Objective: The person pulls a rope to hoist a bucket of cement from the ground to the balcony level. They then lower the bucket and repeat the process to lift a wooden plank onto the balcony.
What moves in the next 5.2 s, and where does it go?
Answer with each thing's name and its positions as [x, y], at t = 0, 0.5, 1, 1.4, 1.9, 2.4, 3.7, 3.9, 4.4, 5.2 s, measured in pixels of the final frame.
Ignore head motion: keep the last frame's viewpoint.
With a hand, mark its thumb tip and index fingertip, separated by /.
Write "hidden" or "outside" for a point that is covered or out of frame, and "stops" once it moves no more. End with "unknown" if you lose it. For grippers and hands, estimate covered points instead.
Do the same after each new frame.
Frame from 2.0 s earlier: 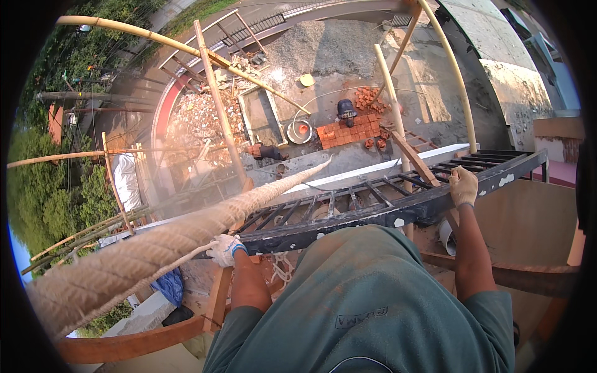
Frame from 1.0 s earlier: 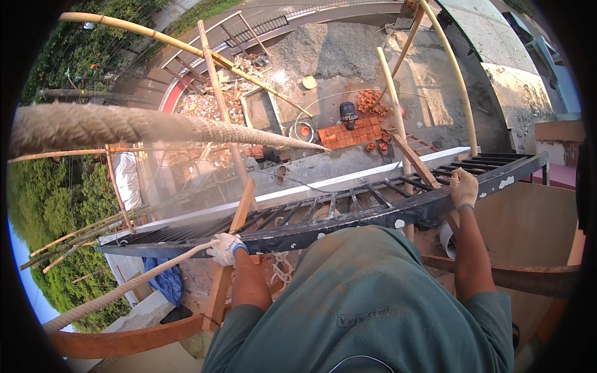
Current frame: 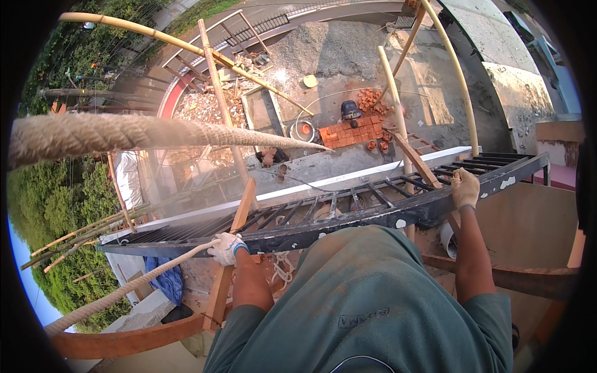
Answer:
thick beige rope: [201, 248] [201, 248] [201, 249] [201, 248] [202, 248] [202, 248] [203, 251] [201, 249] [197, 245] [213, 222]
left hand: [217, 236]/[217, 244] [217, 236]/[217, 244] [219, 236]/[217, 244] [217, 236]/[217, 244] [218, 236]/[216, 244] [218, 236]/[218, 243] [225, 238]/[219, 244] [224, 236]/[218, 243] [220, 234]/[216, 242] [223, 223]/[223, 227]
right hand: [454, 175]/[458, 177] [455, 175]/[457, 176] [454, 175]/[458, 177] [454, 175]/[458, 177] [454, 176]/[458, 177] [454, 175]/[457, 177] [455, 178]/[457, 178] [455, 175]/[458, 175] [471, 157]/[473, 160] [309, 167]/[317, 144]

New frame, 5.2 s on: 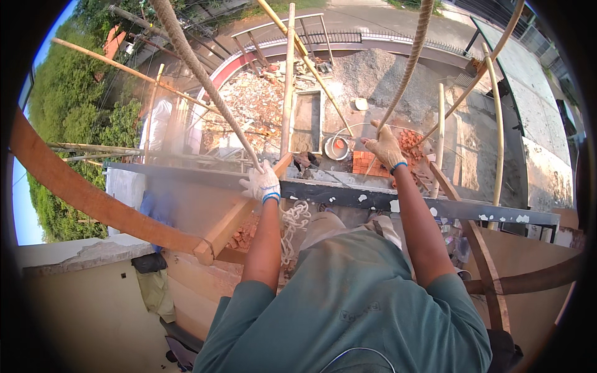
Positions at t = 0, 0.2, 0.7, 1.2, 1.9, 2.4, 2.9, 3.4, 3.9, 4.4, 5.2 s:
thick beige rope: [254, 160] [244, 180] [225, 218] [231, 222] [238, 219] [252, 214] [247, 227] [242, 237] [240, 225] [237, 227] [220, 224]
left hand: [264, 163]/[260, 170] [260, 178]/[262, 177] [260, 198]/[271, 204] [260, 195]/[270, 198] [258, 204]/[267, 208] [269, 216]/[277, 221] [261, 224]/[271, 227] [254, 221]/[265, 223] [252, 210]/[260, 212] [246, 206]/[246, 206] [239, 195]/[244, 192]
right hand: [368, 141]/[379, 127] [320, 136]/[327, 143] [262, 159]/[265, 161] [262, 169]/[266, 171] [399, 116]/[401, 123] [423, 75]/[413, 81] [413, 84]/[409, 95] [403, 114]/[405, 121] [414, 128]/[417, 146] [372, 131]/[379, 145] [303, 146]/[310, 149]

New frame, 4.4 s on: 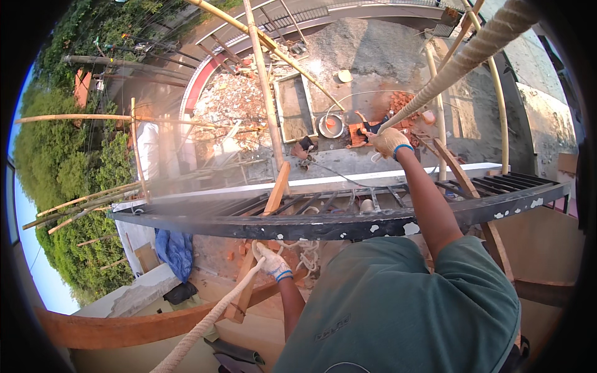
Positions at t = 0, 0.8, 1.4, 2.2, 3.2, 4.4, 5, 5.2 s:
thick beige rope: [254, 271] [236, 270] [246, 266] [254, 247] [268, 250] stops
left hand: [257, 243]/[256, 239] [246, 243]/[251, 235] [265, 236]/[263, 226] [274, 216]/[279, 212] [276, 216]/[277, 208] [278, 211]/[274, 202] stops
right hand: [369, 136]/[380, 149] [298, 163]/[306, 162] [286, 193]/[288, 193] [297, 184]/[297, 182] [271, 173]/[272, 172] [276, 186]/[279, 185] [280, 177]/[283, 175] [281, 182]/[283, 178]

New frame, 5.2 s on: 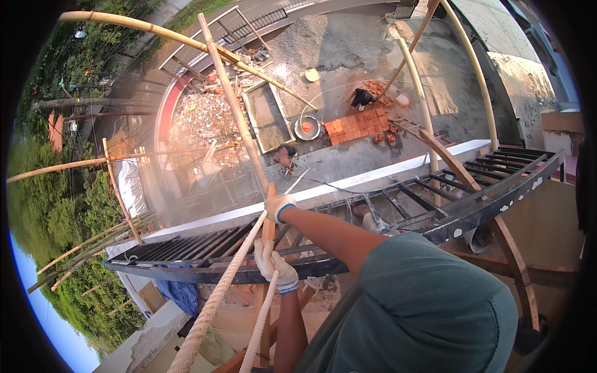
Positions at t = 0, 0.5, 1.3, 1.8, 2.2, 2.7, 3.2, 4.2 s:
thick beige rope: [272, 284] [273, 286] [274, 285] [277, 286] [278, 287] [278, 289] [270, 286] [263, 264]
left hand: [275, 253]/[270, 243] [276, 253]/[271, 243] [276, 252]/[271, 242] [279, 252]/[274, 243] [278, 252]/[275, 244] [276, 251]/[273, 242] [270, 251]/[270, 242] [311, 260]/[294, 251]
right hand: [270, 213]/[271, 208] [269, 211]/[269, 208] [268, 210]/[270, 207] [268, 215]/[269, 212] [258, 221]/[260, 219] [240, 227]/[243, 224] [258, 219]/[262, 215] [466, 184]/[467, 183]

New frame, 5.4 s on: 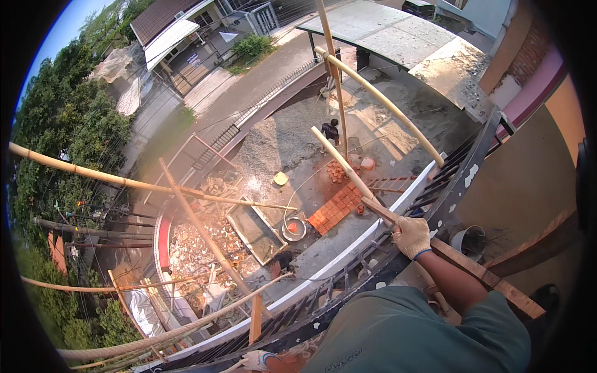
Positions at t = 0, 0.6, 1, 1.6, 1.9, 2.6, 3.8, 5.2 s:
thick beige rope: [233, 367] outside [242, 368] [261, 370] [255, 361] outside outside outside
left hand: [240, 352]/[238, 356] [243, 340]/[243, 342] [247, 355]/[249, 356] [270, 336]/[267, 334] [266, 331]/[263, 330] [311, 353]/[306, 352] unknown

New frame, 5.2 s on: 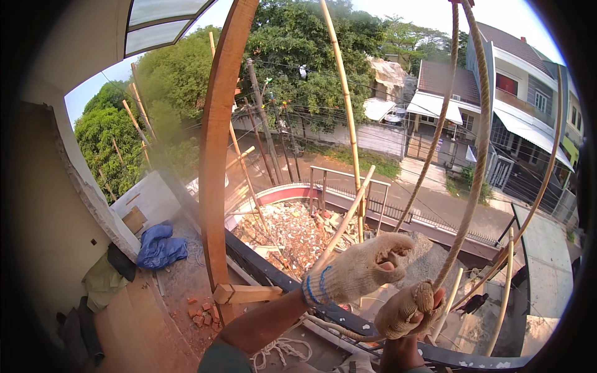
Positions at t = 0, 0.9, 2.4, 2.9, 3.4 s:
thick beige rope: [450, 261] [386, 319] [481, 247] [414, 362] [346, 334]
left hand: [405, 271]/[405, 244] [370, 221]/[366, 251] [461, 278]/[463, 289] outside [326, 366]/outside
right hand: [445, 288]/[421, 316] [379, 341]/[375, 334] [374, 348]/[376, 333] unknown

